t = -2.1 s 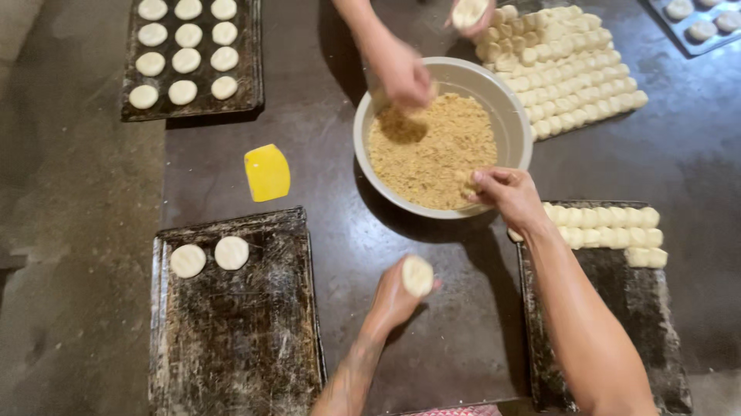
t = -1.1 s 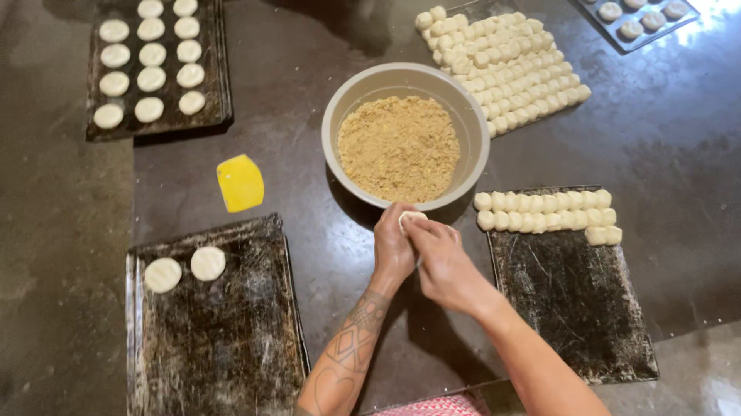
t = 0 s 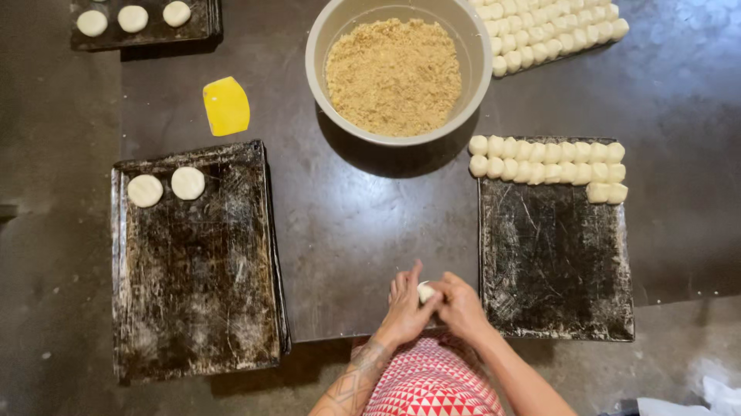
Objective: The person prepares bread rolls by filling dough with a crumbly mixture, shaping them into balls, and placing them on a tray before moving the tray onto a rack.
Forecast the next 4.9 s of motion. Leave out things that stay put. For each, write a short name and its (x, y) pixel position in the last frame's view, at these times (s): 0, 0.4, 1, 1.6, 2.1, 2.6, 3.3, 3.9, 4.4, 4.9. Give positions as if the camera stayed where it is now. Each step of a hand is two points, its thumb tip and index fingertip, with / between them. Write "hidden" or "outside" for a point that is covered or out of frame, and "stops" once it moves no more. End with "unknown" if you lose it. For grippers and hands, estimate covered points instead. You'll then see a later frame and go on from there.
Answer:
pale dough piece: (426, 292) (447, 290) (397, 278) (345, 265) (231, 171) stops
pale dough piece: (597, 193) (597, 193) (597, 193) (597, 193) (597, 193) (597, 193) (597, 193) (585, 188) (468, 255) (408, 224)
left hand: (428, 289)/(419, 265) (440, 290)/(442, 287) (421, 304)/(421, 290) (338, 268)/(336, 250) (250, 181)/(230, 164) (193, 186)/(172, 163) (171, 213)/(168, 205) (397, 286)/(397, 284) (482, 260)/(481, 255) (421, 220)/(417, 218)
right hand: (430, 296)/(426, 283) (452, 295)/(449, 289) (427, 270)/(429, 239) (478, 308)/(481, 287) (431, 293)/(436, 274) (418, 297)/(422, 279) (447, 278)/(452, 262) (587, 191)/(592, 188) (507, 267)/(504, 244) (432, 248)/(418, 212)

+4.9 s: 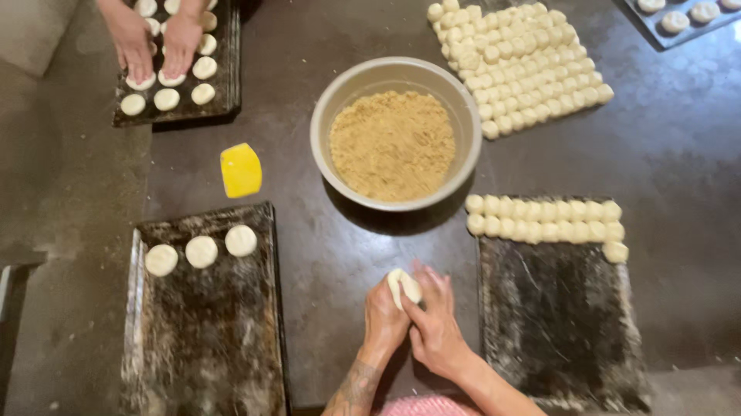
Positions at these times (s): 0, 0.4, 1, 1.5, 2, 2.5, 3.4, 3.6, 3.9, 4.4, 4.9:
pale dough piece: (403, 288) (330, 334) (323, 371) (325, 355) (387, 205) (385, 216) (386, 343) (401, 347) (421, 347) (432, 338) (428, 354)
left hand: (411, 289)/(407, 285) (332, 327)/(325, 318) (327, 355)/(319, 346) (331, 343)/(324, 338) (379, 210)/(366, 194) (374, 217)/(370, 198) (393, 351)/(393, 334) (411, 348)/(409, 349) (426, 349)/(410, 326) (426, 346)/(427, 345) (387, 375)/(384, 355)
right hand: (420, 320)/(402, 286) (370, 172)/(351, 146) (377, 146)/(377, 147) (382, 158)/(383, 154) (366, 200)/(368, 184) (361, 219)/(360, 213) (379, 345)/(385, 340) (402, 369)/(398, 354) (426, 360)/(421, 343) (438, 351)/(436, 344) (391, 325)/(393, 291)

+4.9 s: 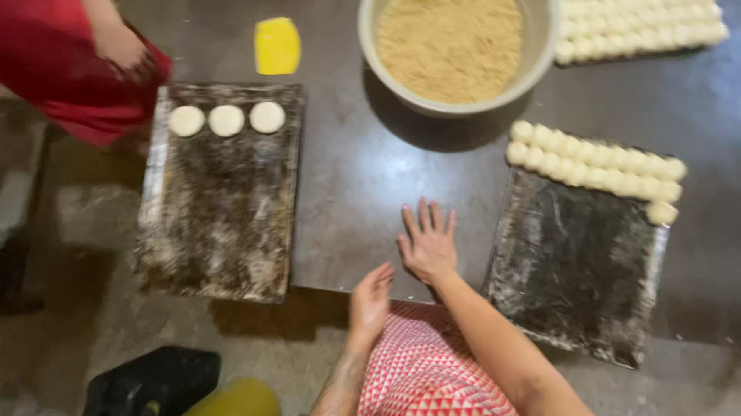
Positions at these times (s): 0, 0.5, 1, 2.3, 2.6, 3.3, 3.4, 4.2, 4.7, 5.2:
pale dough piece: (427, 268) (415, 282) (161, 149) (178, 143) (188, 146) stops
pale dough piece: (661, 213) (661, 213) (661, 213) (661, 213) (661, 213) (659, 189) (653, 190) (488, 249) (363, 189) (309, 264)
left hand: (390, 272)/(391, 255) (411, 281)/(408, 272) (182, 152)/(153, 139) (193, 155)/(159, 131) (150, 151)/(140, 136) (336, 243)/(338, 246) (377, 249)/(377, 248) (488, 245)/(487, 237) (377, 189)/(373, 190) (322, 256)/(308, 245)
right hand: (405, 228)/(415, 196) (477, 270)/(478, 256) (435, 245)/(440, 231) (426, 260)/(433, 249) (448, 258)/(458, 247) (660, 194)/(673, 187) (657, 191)/(662, 187) (506, 260)/(501, 242) (391, 179)/(379, 163) (389, 77)/(387, 75)

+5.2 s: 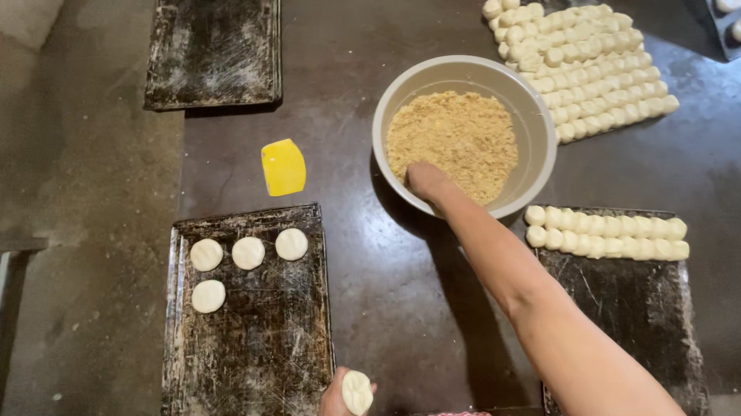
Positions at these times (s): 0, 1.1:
pale dough piece: (357, 392) (461, 179)
left hand: (376, 385)/(357, 374) (469, 188)/(461, 169)
right hand: (410, 189)/(405, 186) (466, 181)/(463, 167)

